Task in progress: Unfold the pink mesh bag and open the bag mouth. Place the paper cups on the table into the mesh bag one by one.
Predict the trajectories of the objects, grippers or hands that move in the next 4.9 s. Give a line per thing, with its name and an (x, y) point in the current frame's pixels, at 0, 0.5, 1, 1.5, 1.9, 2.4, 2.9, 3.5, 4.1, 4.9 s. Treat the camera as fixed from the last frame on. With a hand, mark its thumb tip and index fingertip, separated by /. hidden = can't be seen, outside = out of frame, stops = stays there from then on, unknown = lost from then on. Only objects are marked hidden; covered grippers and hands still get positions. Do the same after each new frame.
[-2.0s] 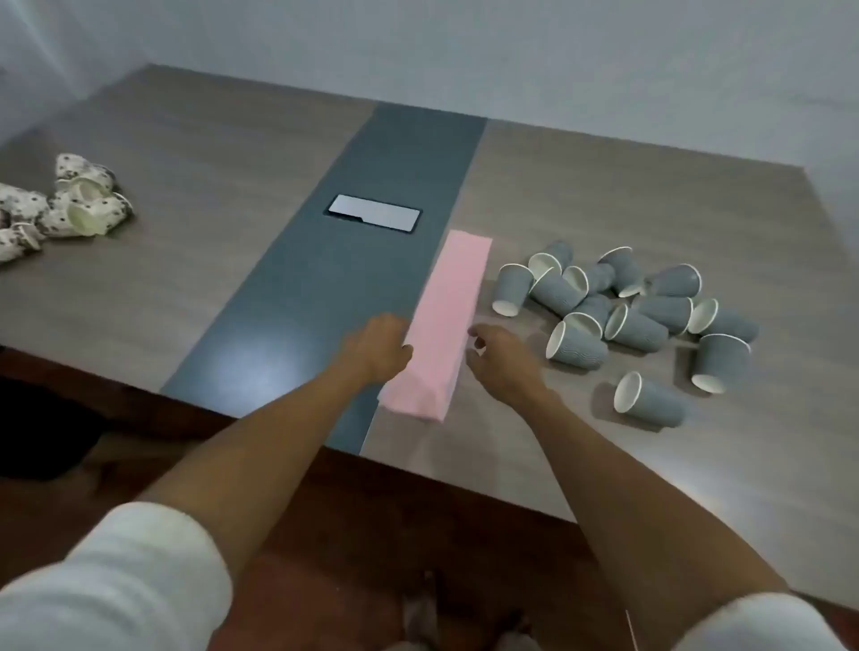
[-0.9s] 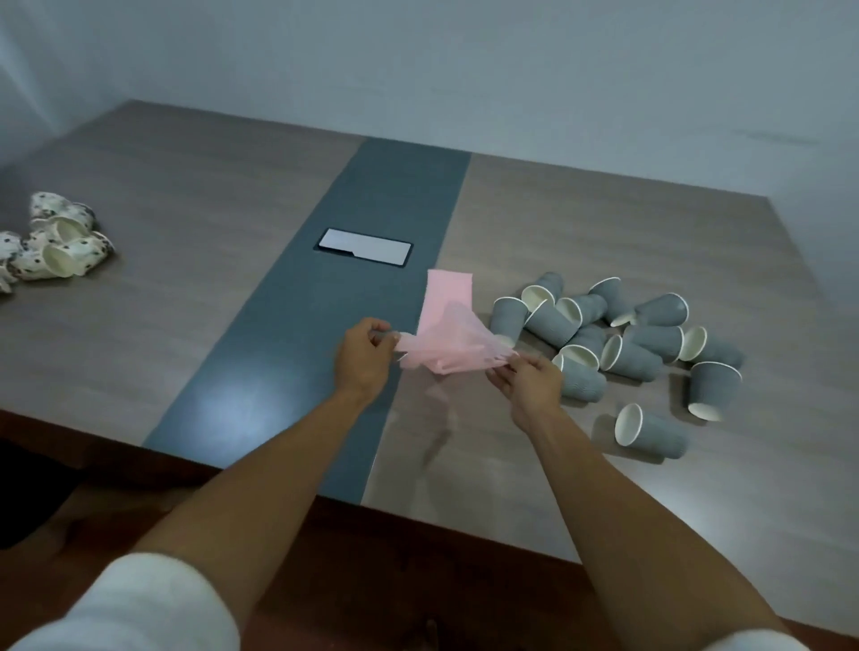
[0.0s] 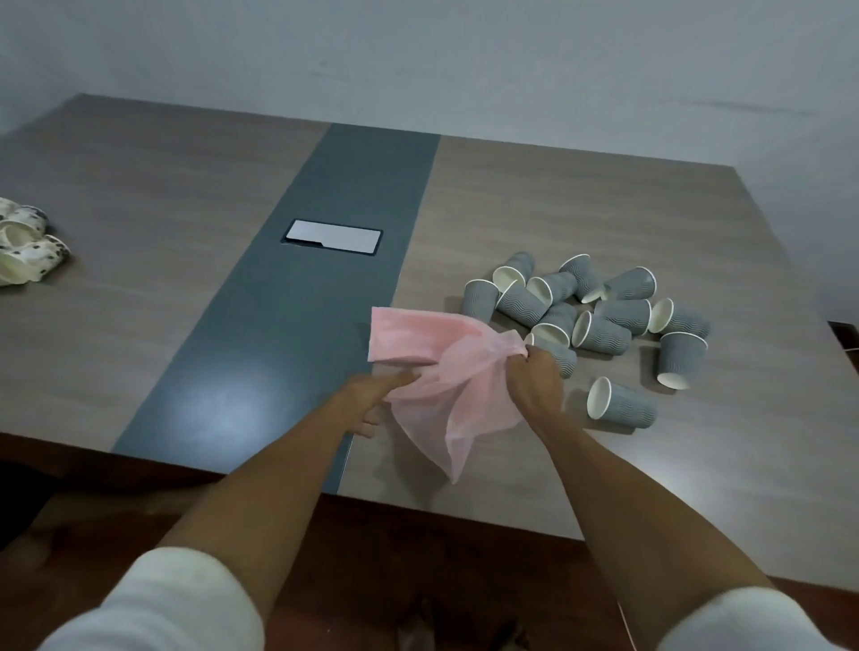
pink mesh bag: (450, 383) (459, 360) (445, 396) (441, 426) (459, 432) (450, 376) (447, 356) (451, 273) (437, 332) (437, 316)
left hand: (424, 379)/(383, 381) (441, 371)/(433, 382) (382, 336)/(394, 353) (399, 349)/(382, 363) (438, 368)/(439, 381) (356, 331)/(357, 318) (402, 330)/(381, 330) (383, 295)/(374, 247) (367, 320)/(387, 257) (397, 300)/(410, 250)
right hand: (517, 352)/(511, 364) (516, 325)/(492, 331) (530, 369)/(518, 364) (524, 384)/(518, 365) (517, 341)/(540, 347) (549, 380)/(558, 361) (510, 352)/(508, 343) (515, 307)/(525, 269) (482, 348)/(489, 288) (496, 278)/(490, 267)

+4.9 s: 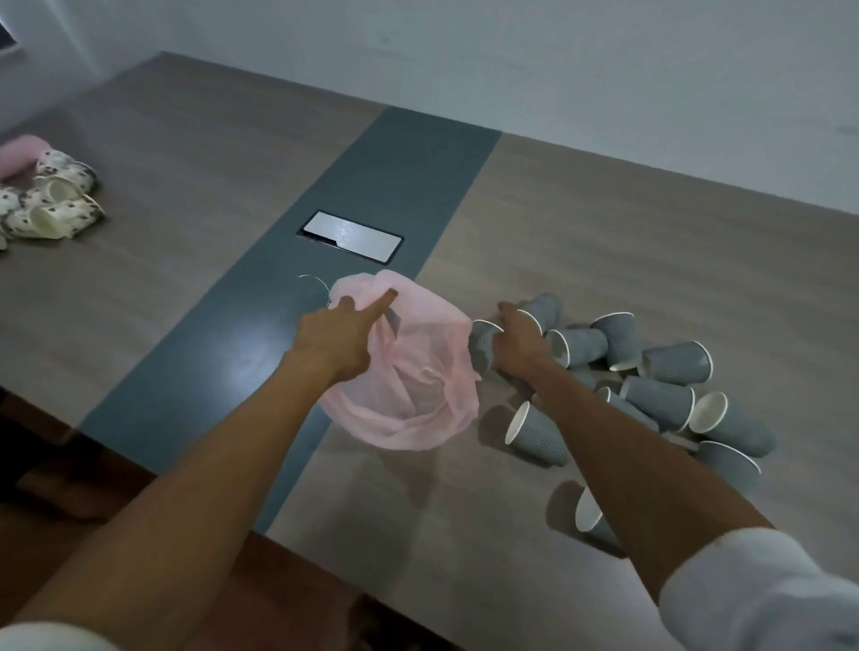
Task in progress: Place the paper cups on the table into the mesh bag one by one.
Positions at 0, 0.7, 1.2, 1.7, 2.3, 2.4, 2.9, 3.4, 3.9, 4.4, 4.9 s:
pink mesh bag: (405, 369) (397, 347) (418, 355) (426, 357) (421, 361) (421, 363) (421, 367) (414, 369) (422, 376) (414, 369) (433, 358)
gray paper cup: (483, 344) (461, 318) (408, 335) (408, 335) (408, 335) (408, 335) (408, 335) (408, 335) (408, 335) hidden hidden
gray paper cup: (523, 363) (523, 363) (523, 363) (504, 344) (459, 331) stops
gray paper cup: (567, 394) (567, 394) (567, 394) (564, 397) (561, 399) (561, 400) (554, 370) (416, 379) stops
gray paper cup: (538, 434) (538, 434) (538, 434) (538, 434) (538, 434) (538, 434) (538, 434) (538, 434) (488, 466) (430, 333) (448, 361)
left hand: (361, 344)/(389, 287) (373, 290)/(394, 253) (411, 307)/(422, 259) (396, 288)/(419, 264) (406, 287)/(431, 249) (411, 287)/(433, 248) (410, 298)/(425, 257) (407, 309)/(420, 271) (411, 316)/(424, 281) (406, 300)/(425, 263) (417, 296)/(441, 259)
right hand: (499, 329)/(498, 311) (490, 320)/(487, 323) (522, 370)/(520, 332) (518, 343)/(526, 343) (531, 359)/(534, 351) (544, 386)/(555, 366) (569, 355)/(567, 349) (470, 384)/(462, 374) (502, 467)/(499, 449) (445, 359)/(450, 340) (546, 368)/(551, 349)

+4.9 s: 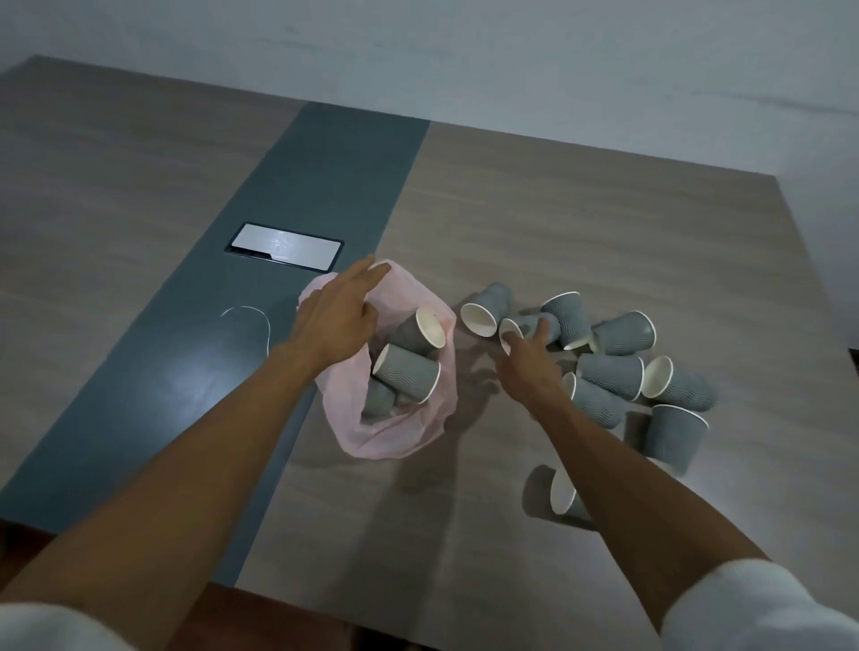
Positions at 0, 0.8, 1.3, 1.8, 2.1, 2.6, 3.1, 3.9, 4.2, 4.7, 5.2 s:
pink mesh bag: (389, 369) (379, 358) (383, 343) (368, 350) (369, 351) (389, 352) (381, 354) (358, 349) (368, 344) (403, 275) (478, 277)
gray paper cup: (419, 332) (419, 332) (419, 332) (419, 332) (419, 332) (419, 332) (419, 332) (419, 332) (419, 332) (449, 291) (516, 302)
gray paper cup: (407, 372) (407, 372) (407, 372) (407, 372) (407, 372) (407, 372) (407, 372) (407, 372) (407, 372) (415, 335) (464, 329)
gray paper cup: (530, 330) (397, 320) (383, 309) (383, 309) (383, 309) (383, 309) (383, 309) (383, 309) (383, 309) (442, 238) (508, 255)
gray paper cup: (486, 309) (486, 309) (487, 307) (392, 328) (344, 336) hidden hidden hidden hidden hidden hidden
gray paper cup: (568, 319) (568, 319) (568, 319) (568, 319) (568, 319) (548, 309) (432, 303) (351, 344) (351, 344) (392, 280) (459, 296)
left hand: (362, 307)/(383, 265) (358, 292)/(379, 246) (356, 280)/(376, 233) (331, 286)/(369, 247) (334, 283)/(366, 242) (365, 290)/(385, 245) (361, 291)/(382, 244) (323, 273)/(342, 232) (320, 274)/(338, 235) (308, 216)/(323, 165) (378, 237)/(385, 173)
right hand: (504, 360)/(506, 339) (420, 311)/(421, 297) (490, 320)/(494, 297) (420, 322)/(412, 309) (387, 332)/(384, 319) (532, 325)/(540, 293) (447, 329)/(462, 320) (430, 334)/(436, 314) (447, 382)/(437, 383) (491, 232)/(486, 247) (605, 237)/(593, 249)

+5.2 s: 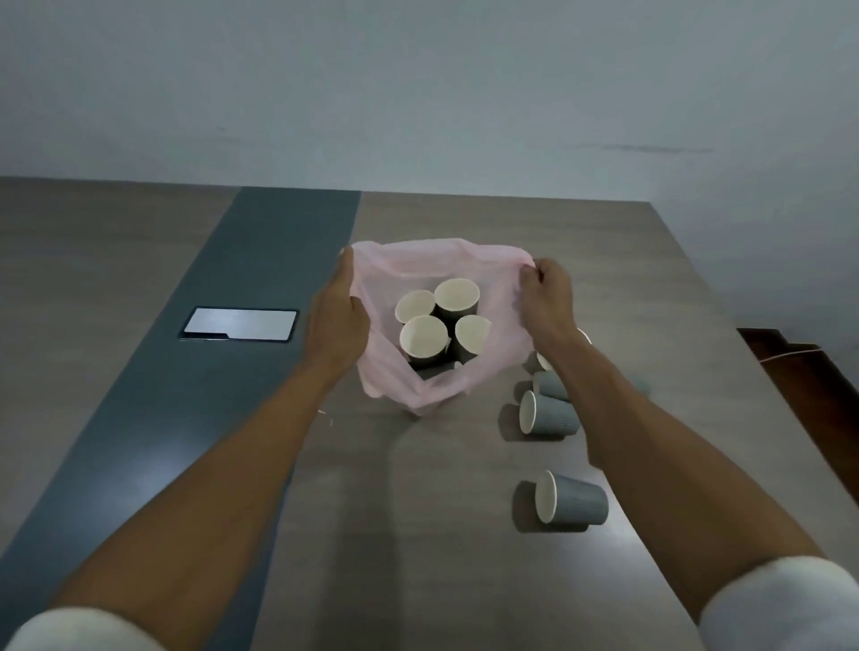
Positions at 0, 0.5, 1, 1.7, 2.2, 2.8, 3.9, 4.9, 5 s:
pink mesh bag: (436, 322) (478, 315) (507, 353) (505, 355) (504, 351) (519, 340) stops
gray paper cup: (471, 338) (495, 321) hidden hidden hidden hidden hidden hidden hidden
gray paper cup: (432, 369) (487, 352) hidden hidden hidden hidden hidden hidden hidden
gray paper cup: (456, 299) (474, 289) hidden hidden hidden hidden hidden hidden hidden
gray paper cup: (424, 341) (473, 324) hidden hidden hidden hidden hidden hidden hidden
gray paper cup: (548, 415) (548, 415) (548, 415) (556, 406) (533, 344) stops
gray paper cup: (565, 349) (565, 349) (565, 349) (565, 349) (565, 349) (571, 350) (485, 338) stops
gray paper cup: (549, 385) (549, 385) (549, 385) (549, 385) (549, 385) (549, 385) (595, 386) (549, 369) (558, 371)
left hand: (343, 303)/(341, 248) (395, 315)/(379, 260) (437, 359)/(418, 306) (443, 361)/(422, 312) (447, 350)/(424, 300) (470, 324)/(436, 282) (474, 332)/(458, 285) stops
right hand: (530, 273)/(524, 284) (556, 279)/(543, 284) (589, 420)/(592, 427) (562, 390)/(564, 392) (545, 350)/(537, 336) (594, 344)/(588, 347) (605, 384)/(605, 391) (526, 360)/(513, 344) (575, 335)/(564, 323)

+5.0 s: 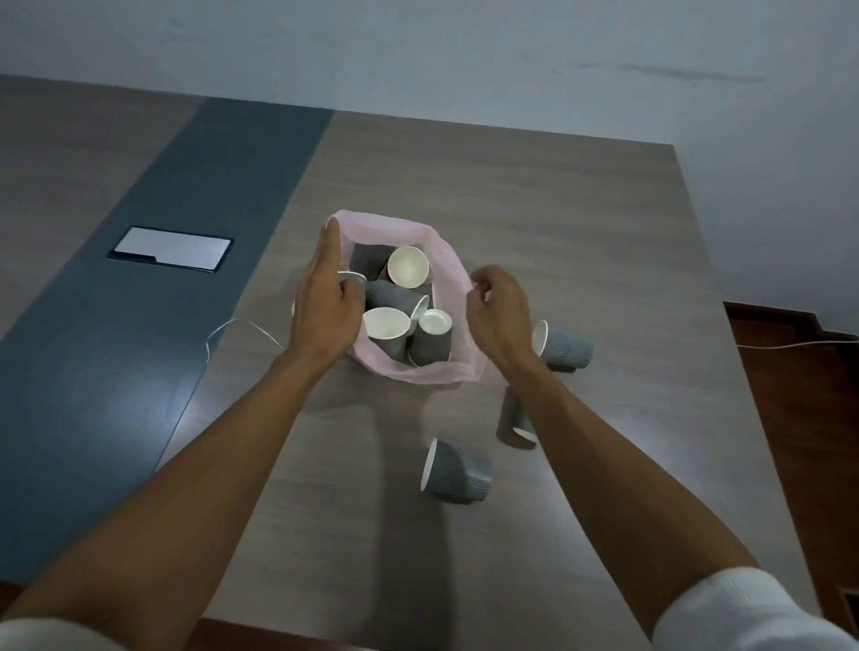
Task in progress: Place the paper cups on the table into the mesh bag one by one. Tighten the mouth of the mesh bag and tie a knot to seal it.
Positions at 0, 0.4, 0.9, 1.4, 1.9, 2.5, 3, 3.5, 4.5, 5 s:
pink mesh bag: (403, 298) (406, 301) (394, 296) (399, 297) (393, 301) (391, 297) (401, 295) (403, 297) (395, 292) (438, 256)
gray paper cup: (562, 345) (554, 348) (411, 257) (385, 255) (385, 255) (385, 255) (385, 255) (385, 255) (385, 255) hidden
gray paper cup: (455, 471) (455, 471) (455, 471) (455, 471) (427, 361) (378, 289) (390, 302) (390, 302) (390, 302) hidden
gray paper cup: (525, 423) (525, 423) (525, 423) (525, 423) (525, 423) (525, 423) (542, 420) (431, 217) (350, 269) hidden
left hand: (341, 281)/(325, 221) (358, 283)/(346, 223) (350, 272)/(336, 212) (353, 273)/(341, 209) (347, 283)/(336, 223) (322, 253)/(311, 212) (350, 267)/(320, 210) (332, 262)/(316, 205) (316, 262)/(302, 203) (313, 200)/(332, 179)
right hand: (478, 295)/(472, 279) (539, 371)/(540, 348) (418, 286)/(423, 273) (452, 449)/(423, 442) (448, 339)/(450, 345) (392, 294)/(385, 259) (525, 386)/(543, 389) (469, 237)/(473, 243) (478, 334)/(471, 337) (570, 175)/(565, 180)

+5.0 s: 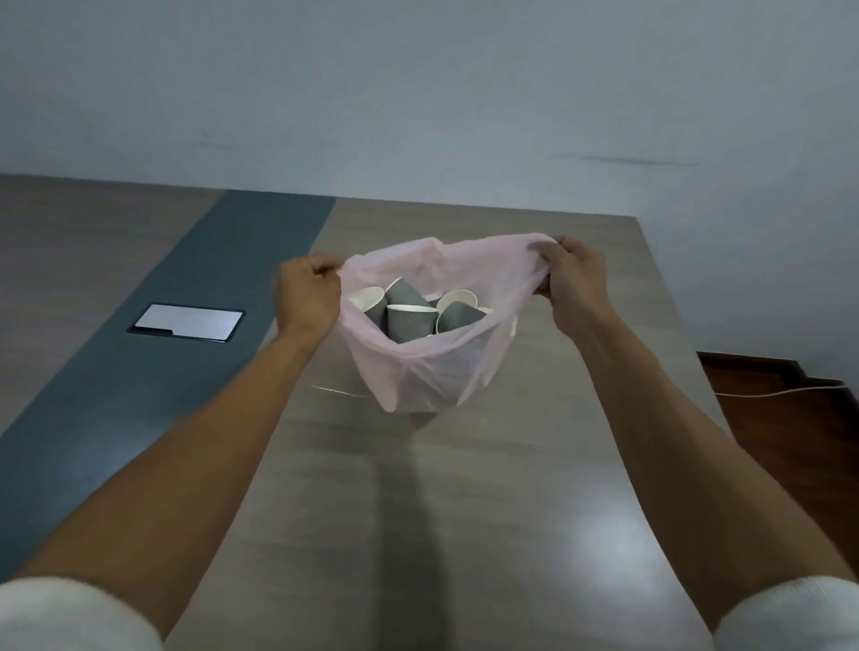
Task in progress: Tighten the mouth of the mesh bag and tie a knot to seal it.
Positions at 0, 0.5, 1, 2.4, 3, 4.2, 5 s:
pink mesh bag: (432, 322) (492, 355) (492, 352) (471, 366) (477, 396) (474, 414) (460, 414)
left hand: (325, 279)/(341, 262) (348, 291)/(359, 287) (341, 267)/(349, 261) (314, 275)/(314, 280) (466, 312)/(469, 319) (485, 374)/(466, 378) (457, 372)/(449, 363)
right hand: (538, 253)/(535, 257) (676, 276)/(655, 260) (705, 299)/(676, 291) (646, 296)/(647, 320) (650, 307)/(655, 317) (507, 351)/(521, 374) (488, 369)/(496, 388)

